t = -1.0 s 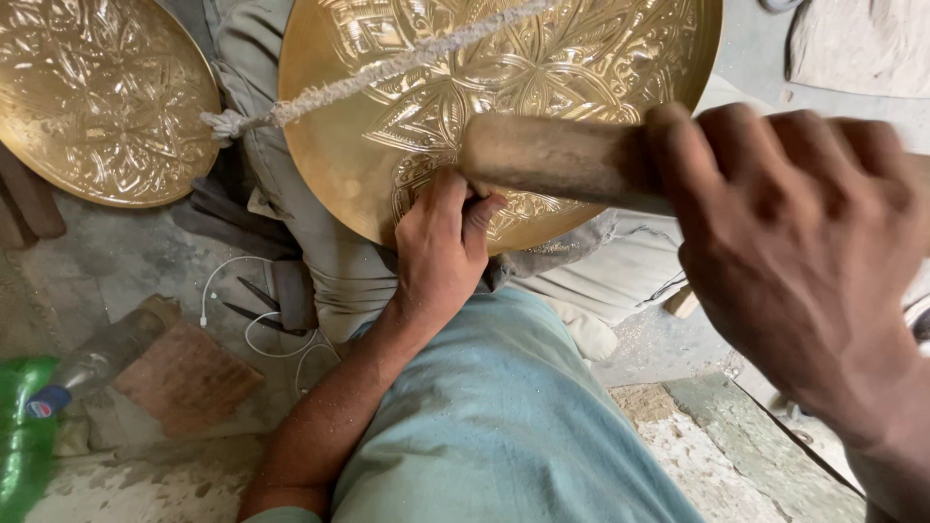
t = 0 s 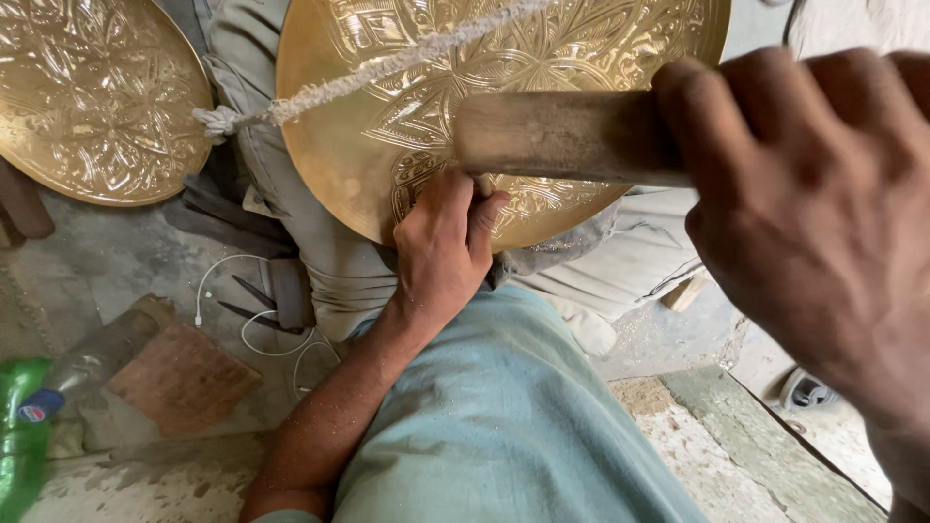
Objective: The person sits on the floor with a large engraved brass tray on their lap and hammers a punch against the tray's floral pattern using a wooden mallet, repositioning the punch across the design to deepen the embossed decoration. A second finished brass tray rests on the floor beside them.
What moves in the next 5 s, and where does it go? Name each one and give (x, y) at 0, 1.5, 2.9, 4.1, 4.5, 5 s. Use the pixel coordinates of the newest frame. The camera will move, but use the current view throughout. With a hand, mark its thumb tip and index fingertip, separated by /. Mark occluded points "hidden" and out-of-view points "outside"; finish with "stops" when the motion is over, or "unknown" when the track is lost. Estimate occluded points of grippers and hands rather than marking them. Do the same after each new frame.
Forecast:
wooden mallet stick: (654, 139) (838, 248) (778, 240) (748, 190) (812, 213) (793, 195)
metal punch: (481, 190) (628, 166) (623, 196) hidden (617, 189) (540, 169)
left hand: (506, 196)/(479, 189) (626, 201)/(641, 145) (606, 219)/(639, 182) (587, 200)/(583, 164) (597, 213)/(610, 179) (570, 194)/(539, 179)
right hand: (711, 137)/(677, 80) (760, 292)/(808, 254) (775, 262)/(791, 220) (809, 213)/(821, 153) (778, 263)/(813, 213) (831, 223)/(854, 169)

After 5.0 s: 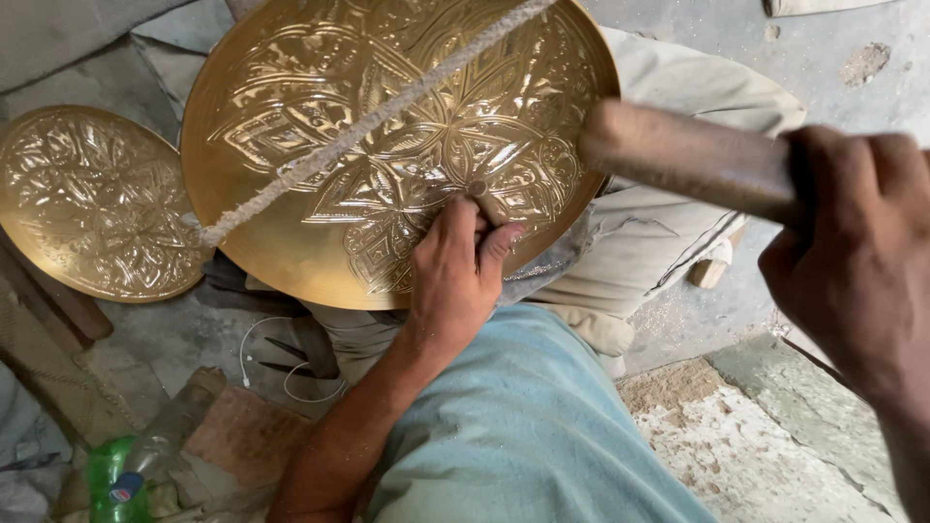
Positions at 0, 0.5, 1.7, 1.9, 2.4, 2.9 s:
wooden mallet stick: (756, 174) (689, 127) (715, 236) (730, 211) (672, 174) (716, 243)
metal punch: (487, 206) (503, 197) (533, 206) (537, 214) (490, 202) (557, 232)
left hand: (520, 225)/(490, 215) (527, 225)/(502, 192) (538, 238)/(543, 185) (535, 242)/(542, 198) (517, 231)/(485, 182) (542, 255)/(554, 217)
right hand: (806, 196)/(810, 139) (733, 163)/(724, 106) (730, 255)/(740, 203) (725, 251)/(743, 192) (706, 182)/(700, 131) (719, 267)/(742, 214)

